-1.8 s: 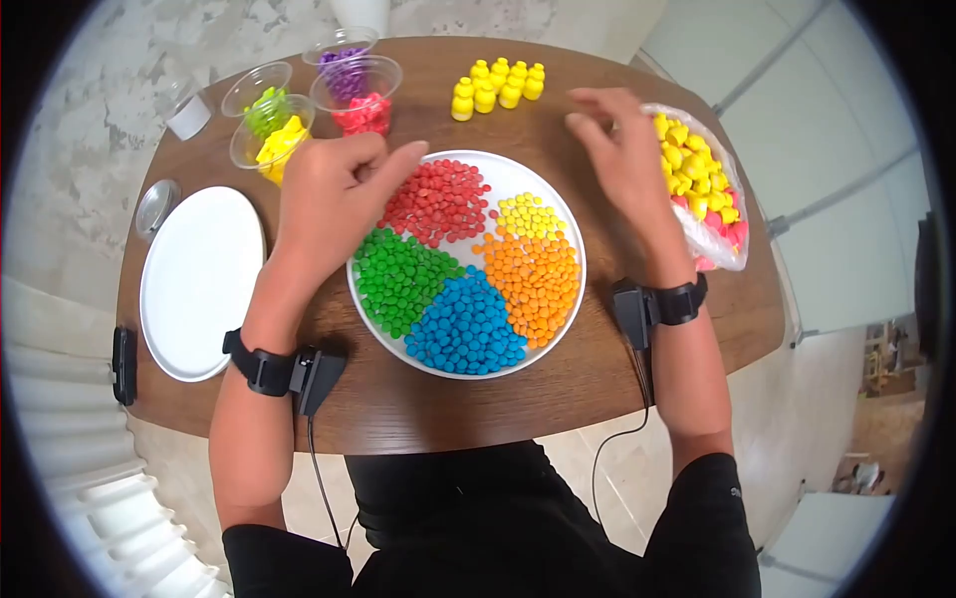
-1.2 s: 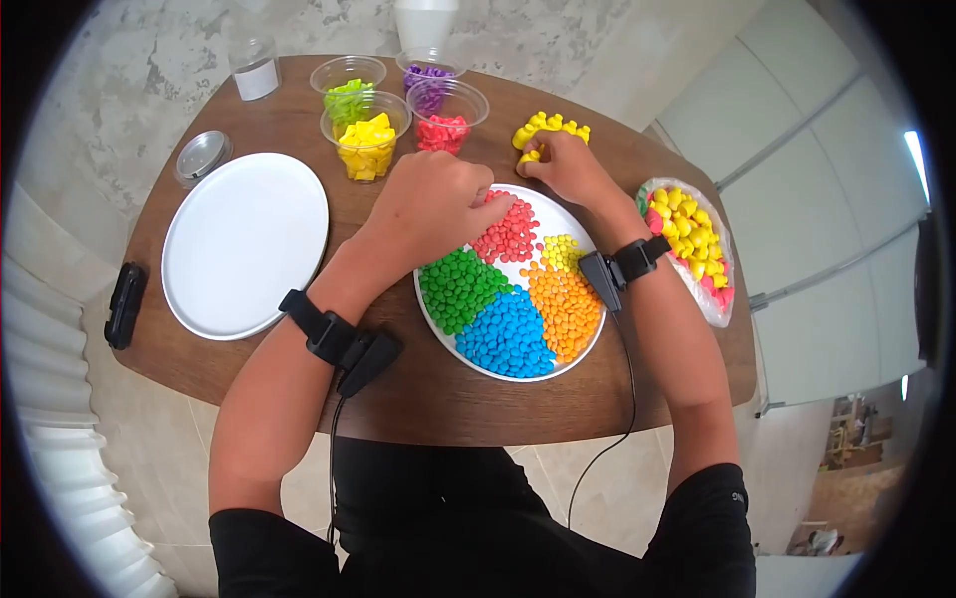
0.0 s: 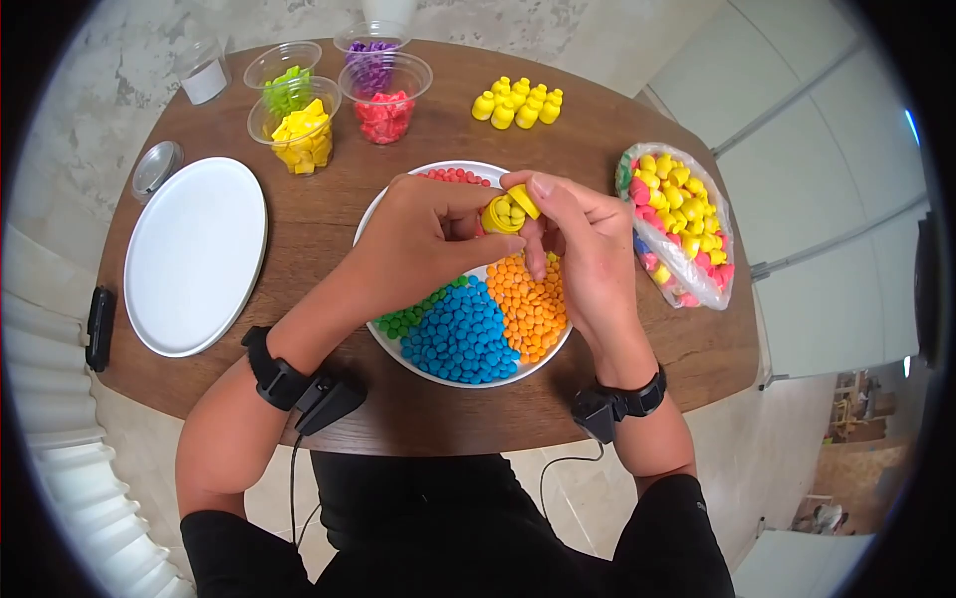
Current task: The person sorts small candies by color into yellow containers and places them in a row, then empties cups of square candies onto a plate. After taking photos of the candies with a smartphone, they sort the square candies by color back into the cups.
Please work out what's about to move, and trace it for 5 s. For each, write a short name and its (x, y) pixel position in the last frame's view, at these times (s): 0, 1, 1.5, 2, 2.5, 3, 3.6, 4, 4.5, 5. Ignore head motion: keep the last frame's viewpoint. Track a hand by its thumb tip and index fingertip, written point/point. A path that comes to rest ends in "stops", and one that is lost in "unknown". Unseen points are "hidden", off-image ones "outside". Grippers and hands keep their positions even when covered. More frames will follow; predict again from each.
small yellow container: (502, 217) (512, 210) (523, 205) (528, 193) (534, 179) (548, 174) (564, 174) stops
yellow container lid: (524, 200) (582, 151) (581, 150) (561, 158) (546, 170) (553, 163) (566, 163) stops
left hand: (501, 248)/(508, 220) (520, 235)/(502, 235) (520, 221)/(526, 194) (514, 200)/(535, 187) (550, 207)/(514, 200) (545, 218)/(519, 196) (497, 217)/(496, 167) (492, 206)/(500, 193) (483, 199)/(488, 186) (490, 237)/(498, 227)
right hand: (538, 178)/(499, 188) (606, 148)/(596, 147) (597, 158)/(588, 162) (588, 161)/(586, 161) (566, 164)/(551, 183) (571, 156)/(569, 166) (593, 161)/(599, 180) (580, 158)/(581, 167) (581, 157)/(581, 167) (590, 162)/(594, 180)

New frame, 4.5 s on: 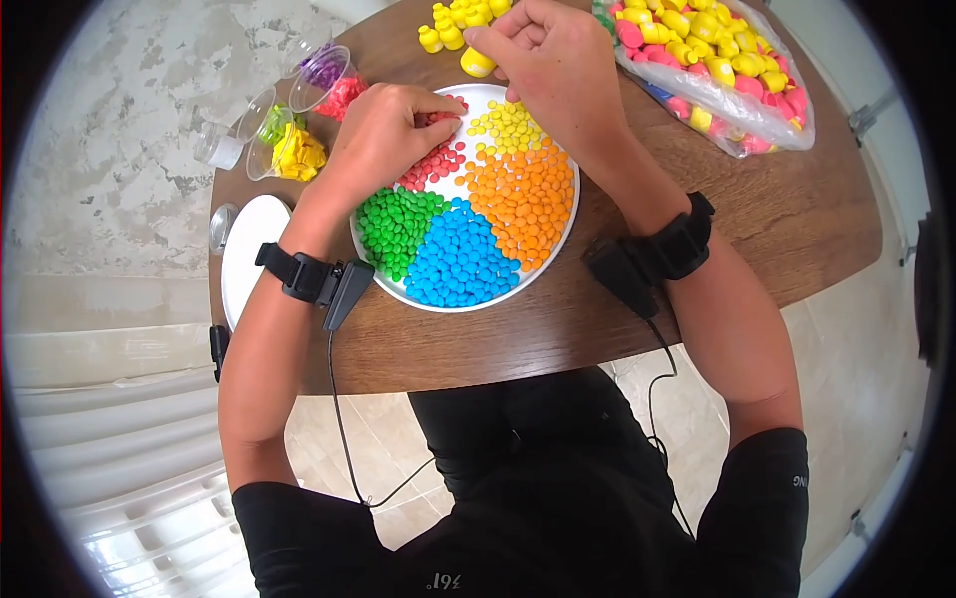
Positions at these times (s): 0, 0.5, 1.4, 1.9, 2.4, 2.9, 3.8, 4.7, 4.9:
left hand: (444, 123)/(448, 109) (453, 156)/(461, 142) (455, 153)/(465, 138) (471, 167)/(481, 154) (482, 159)/(496, 146) (475, 157)/(489, 147) (447, 177)/(460, 163) (452, 182)/(461, 167) (443, 175)/(454, 158)
right hand: (464, 38)/(493, 44) (481, 35)/(510, 48) stops

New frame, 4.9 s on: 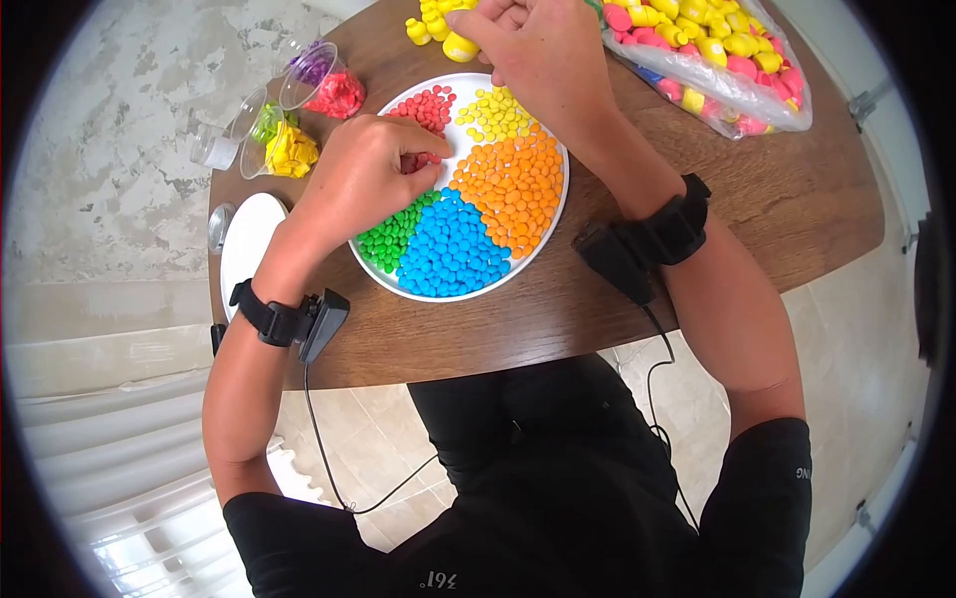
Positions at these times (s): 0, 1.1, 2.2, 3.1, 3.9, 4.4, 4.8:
small yellow container: (459, 48) (459, 47) (400, 89) hidden hidden hidden hidden
small yellow container: hidden hidden hidden outside (432, 9) (286, 141) (310, 157)
yellow container lid: hidden hidden hidden outside outside (275, 129) (276, 153)
left hand: (431, 165)/(442, 148) (423, 154)/(432, 144) (400, 114)/(394, 112) (393, 128)/(362, 164) (377, 125)/(358, 123) (436, 149)/(413, 95) (446, 153)/(440, 111)
right hand: (461, 17)/(493, 30) (462, 16)/(495, 29) (404, 59)/(437, 63) outside (480, 1)/outside (417, 91)/(435, 85) (420, 118)/(431, 110)

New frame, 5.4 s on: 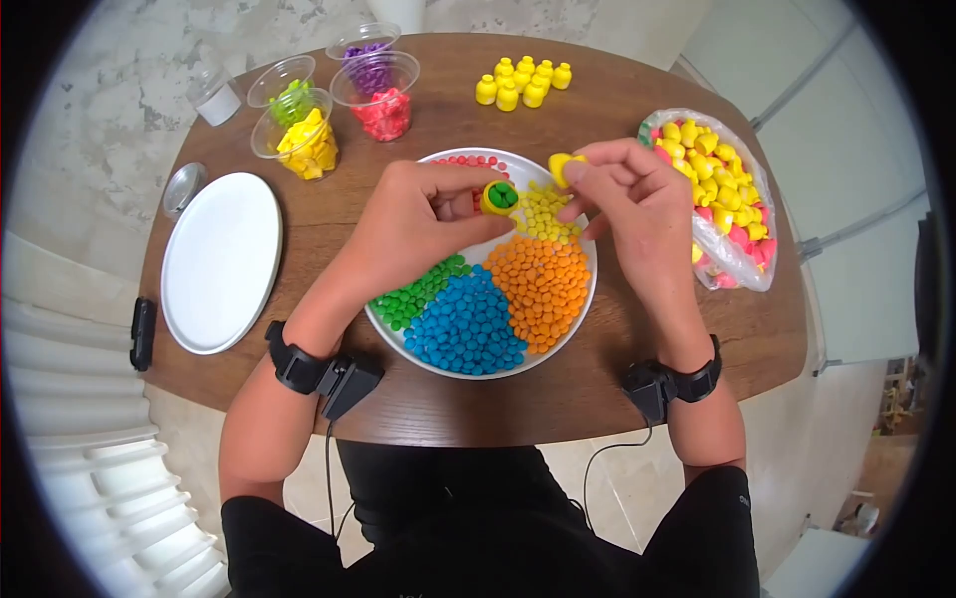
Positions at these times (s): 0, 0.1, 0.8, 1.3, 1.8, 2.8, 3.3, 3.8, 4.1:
small yellow container: (499, 197) (487, 182) (359, 271) (367, 268) (373, 270) (373, 291) (460, 260) (513, 241) (683, 166)
yellow container lid: (565, 169) (590, 162) (593, 193) (595, 211) (598, 220) (592, 223) (518, 264) (548, 235) (706, 167)
left hand: (501, 225)/(505, 190) (492, 210)/(495, 178) (358, 290)/(361, 265) (358, 285)/(363, 250) (352, 285)/(361, 252) (364, 313)/(352, 273) (450, 285)/(454, 239) (490, 265)/(502, 226) (520, 214)/(531, 137)

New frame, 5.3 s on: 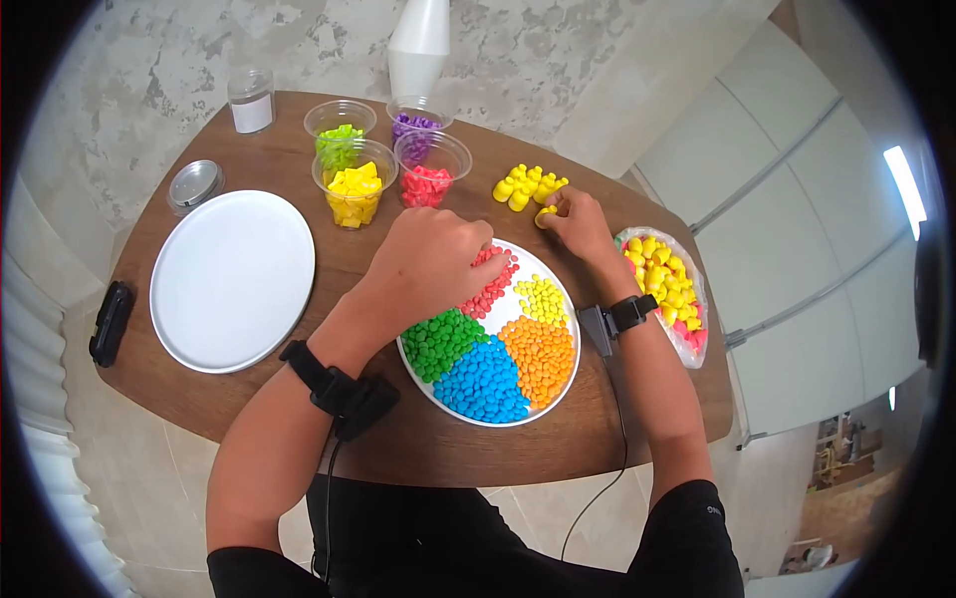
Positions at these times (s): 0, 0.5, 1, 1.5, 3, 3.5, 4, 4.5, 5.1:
small yellow container: (544, 220) (574, 256) (544, 301) (549, 306) (392, 306) (404, 312) (417, 309) (435, 313) (499, 324)
yellow container lid: (551, 211) (586, 251) (563, 300) (560, 297) (563, 276) (564, 279) (564, 280) (565, 283) (533, 313)
left hand: (496, 261)/(473, 255) (524, 304)/(511, 279) (536, 325)/(537, 293) (539, 330)/(533, 314) (387, 322)/(382, 296) (384, 324)/(390, 297) (393, 317)/(406, 291) (402, 314)/(419, 294) (482, 343)/(484, 310)
right hand: (542, 219)/(550, 210) (584, 249)/(581, 248) (561, 300)/(560, 291) (565, 291)/(560, 286) (568, 279)/(568, 270) (572, 282)/(570, 273) (572, 282)/(570, 276) (572, 283)/(570, 277) (546, 312)/(537, 308)

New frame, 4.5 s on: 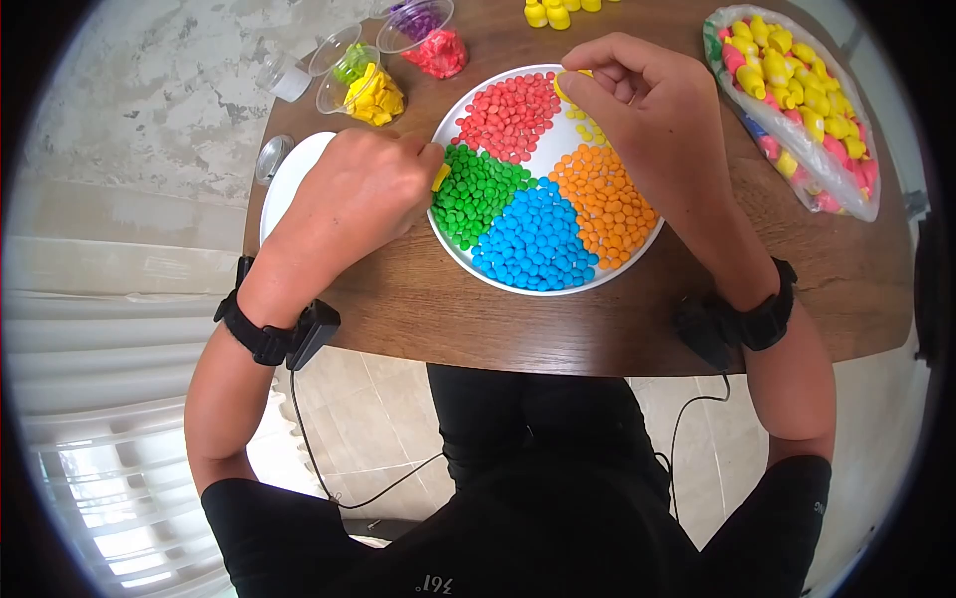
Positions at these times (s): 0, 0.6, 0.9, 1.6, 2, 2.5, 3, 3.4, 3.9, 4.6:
small yellow container: (439, 176) (491, 167) (505, 160) (557, 106) (770, 27) hidden hidden hidden hidden hidden
yellow container lid: (566, 85) (517, 140) (515, 150) (571, 89) (792, 33) hidden hidden hidden hidden hidden
small yellow container: outside outside outside outside outside outside outside (596, 37) (541, 111) (519, 78)
yellow container lid: outside outside outside outside outside outside outside (609, 21) (548, 95) (613, 50)
left hand: (411, 188)/(418, 163) (484, 195)/(477, 155) (517, 189)/(497, 165) (556, 138)/(533, 115) (524, 93)/(505, 86) (466, 65)/(436, 49) (486, 83)/(460, 83) (532, 108)/(513, 78) (564, 138)/(554, 112) (539, 98)/(540, 73)
right hand: (575, 81)/(578, 76) (532, 133)/(531, 132) (526, 149)/(528, 149) (538, 109)/(557, 101) (758, 10)/(783, 32) outside/(708, 0) outside (598, 30)/(605, 30) (549, 91)/(545, 85) (614, 27)/(608, 46)

